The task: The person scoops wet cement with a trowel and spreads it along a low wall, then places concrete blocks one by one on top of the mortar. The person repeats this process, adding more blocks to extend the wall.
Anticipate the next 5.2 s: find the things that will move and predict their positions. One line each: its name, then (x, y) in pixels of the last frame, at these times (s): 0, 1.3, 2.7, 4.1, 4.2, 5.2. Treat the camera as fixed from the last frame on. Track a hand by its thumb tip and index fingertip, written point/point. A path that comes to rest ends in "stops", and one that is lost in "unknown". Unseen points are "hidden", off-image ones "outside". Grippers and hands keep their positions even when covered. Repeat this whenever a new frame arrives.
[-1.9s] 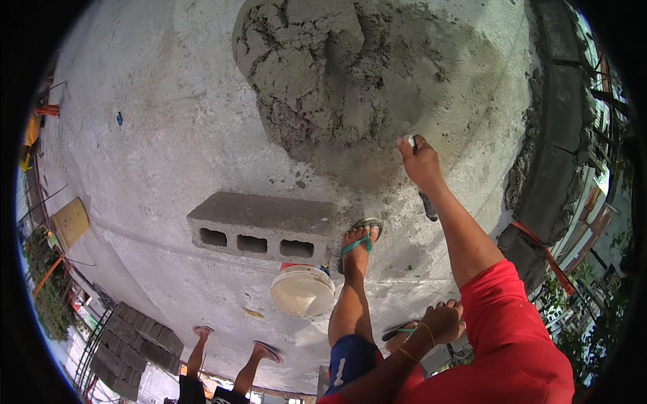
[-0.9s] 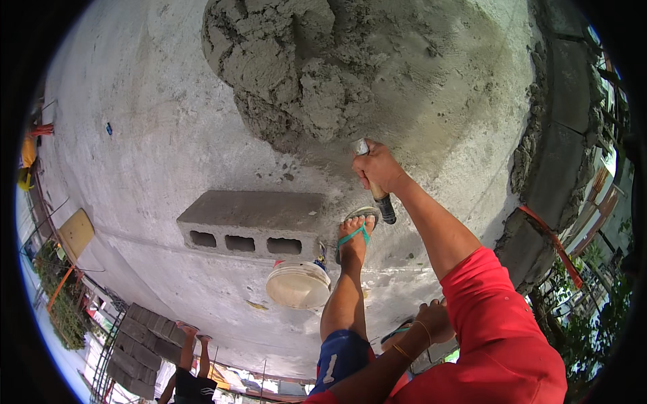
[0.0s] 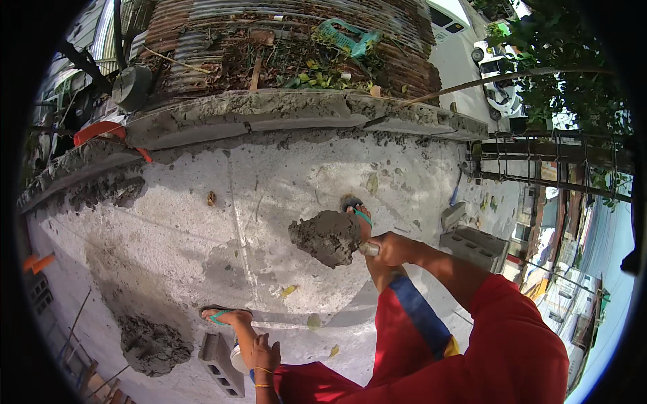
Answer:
pointed metal trowel with wooden handle: (362, 247) (431, 167) (375, 201) (129, 349) (144, 331) (156, 308)
left hand: (278, 346)/(267, 336) (348, 348)/(326, 343) (322, 318)/(312, 310) (181, 367)/(182, 364) (186, 372)/(189, 371) (210, 383)/(214, 379)
right hand: (376, 260)/(369, 246) (429, 178)/(431, 173) (379, 224)/(380, 217) (128, 343)/(125, 339) (142, 327)/(139, 325) (163, 305)/(160, 303)

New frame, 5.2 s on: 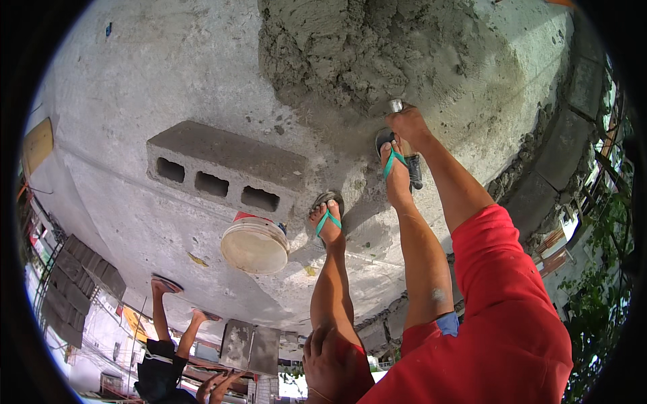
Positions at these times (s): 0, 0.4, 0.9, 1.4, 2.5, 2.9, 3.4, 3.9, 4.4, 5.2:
pointed metal trowel with wooden handle: (394, 103) (395, 130) (420, 169) (375, 141) (335, 389) (317, 392) (326, 377) (348, 367) (340, 367) (343, 356)
left hand: (354, 353)/(336, 331) (343, 354)/(328, 334) (351, 354)/(337, 336) (346, 352)/(333, 334) (321, 369)/(337, 360) (335, 389)/(347, 379) (335, 383)/(347, 373) (297, 377)/(307, 369) (293, 377)/(300, 369) (295, 375)/(302, 366)
right hand: (393, 132)/(398, 130) (376, 144)/(390, 143) (403, 164)/(403, 172) (358, 160)/(365, 160) (321, 397)/(326, 389) (309, 399)/(309, 392) (321, 383)/(319, 377) (343, 371)/(345, 367) (337, 368)/(339, 367) (338, 358)/(340, 355)

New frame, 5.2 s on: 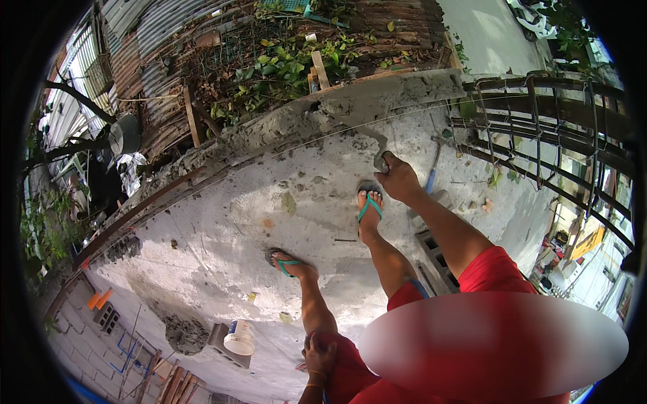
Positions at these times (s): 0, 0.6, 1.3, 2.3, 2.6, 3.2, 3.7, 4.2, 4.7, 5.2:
pointed metal trowel with wooden handle: (379, 154) (438, 128) (340, 178) (201, 322) (162, 333) (158, 337) (173, 323) (175, 318) (180, 326) (183, 326)
left hand: (335, 344)/(314, 332) (336, 344)/(316, 331) (333, 344)/(314, 333) (276, 353)/(272, 344) (238, 362)/(240, 356) (168, 338)/(171, 332) (169, 336)/(171, 330) (168, 336)/(171, 330) (170, 338)/(173, 331) (174, 339)/(176, 331)
right hand: (379, 176)/(383, 159) (438, 148)/(441, 137) (348, 165)/(335, 186) (211, 333)/(210, 324) (168, 341)/(163, 330) (163, 340)/(158, 335) (174, 323)/(173, 320) (175, 319)/(174, 315) (180, 329)/(183, 325) (189, 329)/(187, 327)

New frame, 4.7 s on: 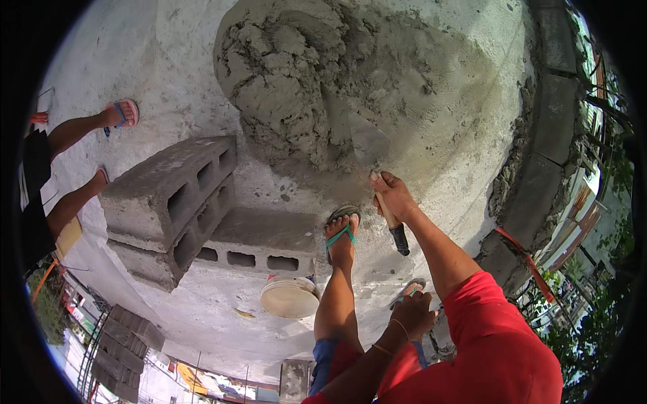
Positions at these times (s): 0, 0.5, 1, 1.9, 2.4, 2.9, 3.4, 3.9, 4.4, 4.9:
pointed metal trowel with wooden handle: (375, 172) (357, 145) (414, 288) outside outside (401, 384) (404, 377) (394, 384) (400, 377) (390, 382)
left hand: (433, 317)/(426, 300) (425, 318)/(421, 299) (386, 318)/(384, 300) (425, 391)/(426, 382) (441, 389)/(446, 379) (403, 393)/(415, 381) (395, 394)/(407, 382) stops
right hand: (373, 174)/(373, 188) (339, 160)/(348, 159) (416, 336)/(418, 325) outside outside (406, 388)/(404, 388) (407, 385)/(408, 384) (398, 390)/(397, 390) (401, 385)/(400, 384) (393, 389)/(397, 385)

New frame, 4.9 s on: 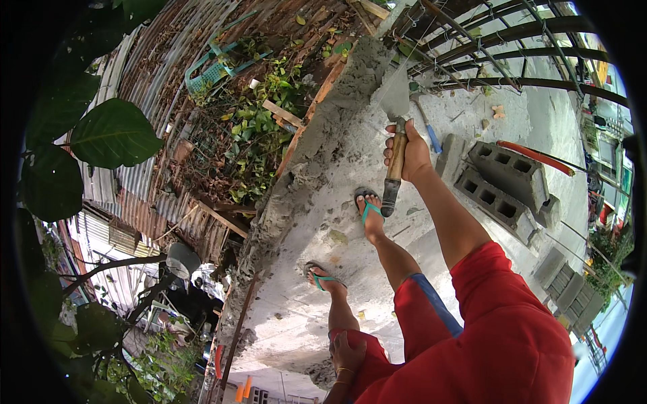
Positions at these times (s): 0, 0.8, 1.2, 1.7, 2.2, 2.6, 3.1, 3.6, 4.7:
pointed metal trowel with wooden handle: (400, 126) (299, 233) (313, 283) (353, 302) (338, 268) (325, 264) (331, 257) stops
left hand: (364, 343)/(343, 331) (346, 351)/(327, 336) (325, 361)/(312, 349) (359, 343)/(355, 339) (351, 299)/(348, 299) (324, 308)/(315, 306) (323, 372)/(319, 366) (354, 381)/(351, 376) (384, 363)/(378, 356)
right hand: (409, 118)/(388, 129) (312, 238)/(290, 247) (314, 296)/(309, 304) (369, 340)/(371, 336) (421, 364)/(436, 344) (416, 364)/(430, 347) (455, 354)/(459, 353) (494, 335)/(492, 334) (537, 317)/(536, 315)

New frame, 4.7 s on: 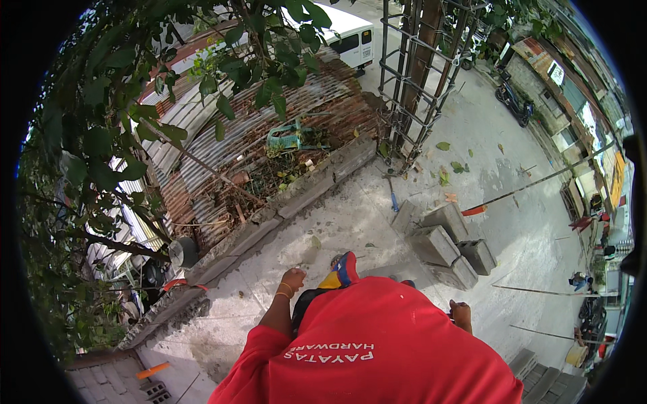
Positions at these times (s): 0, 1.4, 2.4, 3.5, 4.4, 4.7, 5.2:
gray hollow concrete block: (432, 246) (432, 246) (432, 246) (426, 252) (410, 248) (406, 248) (390, 234)
left hand: (306, 273)/(304, 273) (297, 190)/(288, 181) (308, 248)/(303, 247) (425, 242)/(420, 239) (397, 242)/(395, 239) (368, 251)/(367, 247) (376, 220)/(362, 223)
right hand: (452, 303)/(453, 305) (430, 255)/(432, 262) (429, 248)/(432, 254) (454, 254)/(453, 263) (427, 238)/(423, 243) (411, 244)/(421, 245) (401, 230)/(402, 227)

